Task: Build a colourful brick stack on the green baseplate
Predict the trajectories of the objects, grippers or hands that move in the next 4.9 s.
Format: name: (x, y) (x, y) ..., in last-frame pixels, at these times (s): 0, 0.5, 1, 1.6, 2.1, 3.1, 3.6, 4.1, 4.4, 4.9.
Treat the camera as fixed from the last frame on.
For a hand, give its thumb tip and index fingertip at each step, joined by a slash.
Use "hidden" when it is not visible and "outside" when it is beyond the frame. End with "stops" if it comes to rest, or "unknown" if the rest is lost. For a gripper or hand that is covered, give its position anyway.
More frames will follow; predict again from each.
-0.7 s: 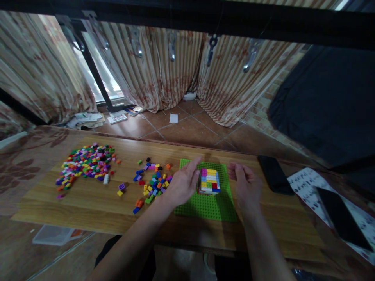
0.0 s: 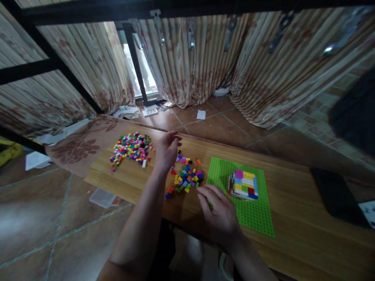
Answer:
blue brick: (171, 162) (171, 162) (173, 163) (213, 178) (233, 183) (247, 174) (246, 175) stops
left hand: (178, 140)/(179, 133) (166, 150)/(169, 149) (169, 167)/(171, 165) (217, 183)/(214, 183) (233, 188)/(233, 185) (236, 181)/(244, 168) (238, 181)/(249, 171) (239, 182)/(251, 173) (238, 182)/(250, 174) (201, 151)/(204, 149)
right hand: (201, 195)/(193, 190) (199, 190)/(194, 185) (199, 191)/(193, 187) (217, 183)/(212, 175) (237, 188)/(231, 183) (253, 176)/(250, 173) (253, 176)/(252, 170) (249, 171)/(248, 169) (249, 172)/(247, 169) (276, 172)/(271, 171)

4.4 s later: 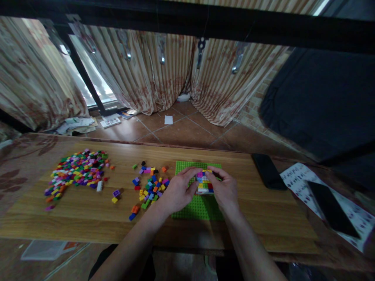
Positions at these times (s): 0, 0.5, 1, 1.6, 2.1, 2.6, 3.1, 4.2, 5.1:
blue brick: (136, 181) (136, 181) (136, 181) hidden hidden hidden hidden (199, 181) (205, 178)
left hand: (199, 183)/(207, 173) (162, 161)/(166, 157) (131, 176)/(134, 177) (137, 184)/(139, 182) (135, 177)/(140, 177) (146, 176)/(149, 174) (148, 183)/(157, 180) (200, 182)/(200, 184) (196, 178)/(200, 172)
right hand: (206, 171)/(206, 168) (226, 167)/(224, 166) (223, 169)/(223, 170) (222, 170)/(222, 171) (222, 170)/(223, 171) (221, 170)/(222, 171) (221, 170)/(221, 171) (202, 184)/(197, 179) (209, 176)/(205, 176)

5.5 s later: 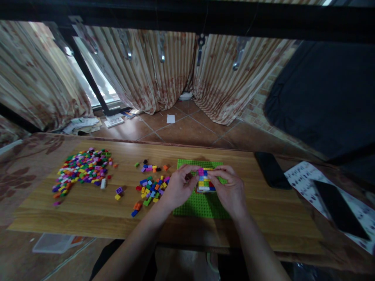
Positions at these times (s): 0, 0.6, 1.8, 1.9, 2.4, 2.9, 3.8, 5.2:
small black brick: (159, 169) (159, 169) (159, 169) (159, 169) (168, 167) (180, 165) (191, 172) hidden
left hand: (198, 177)/(203, 171) (192, 173)/(196, 167) (148, 174)/(152, 172) (148, 174)/(153, 173) (157, 173)/(161, 170) (180, 169)/(180, 166) (190, 176)/(192, 173) (125, 172)/(134, 170)
right hand: (210, 174)/(207, 175) (223, 169)/(222, 166) (223, 169)/(225, 167) (223, 169)/(225, 167) (222, 169)/(225, 167) (224, 166)/(224, 164) (224, 167)/(221, 166) (157, 211)/(151, 209)

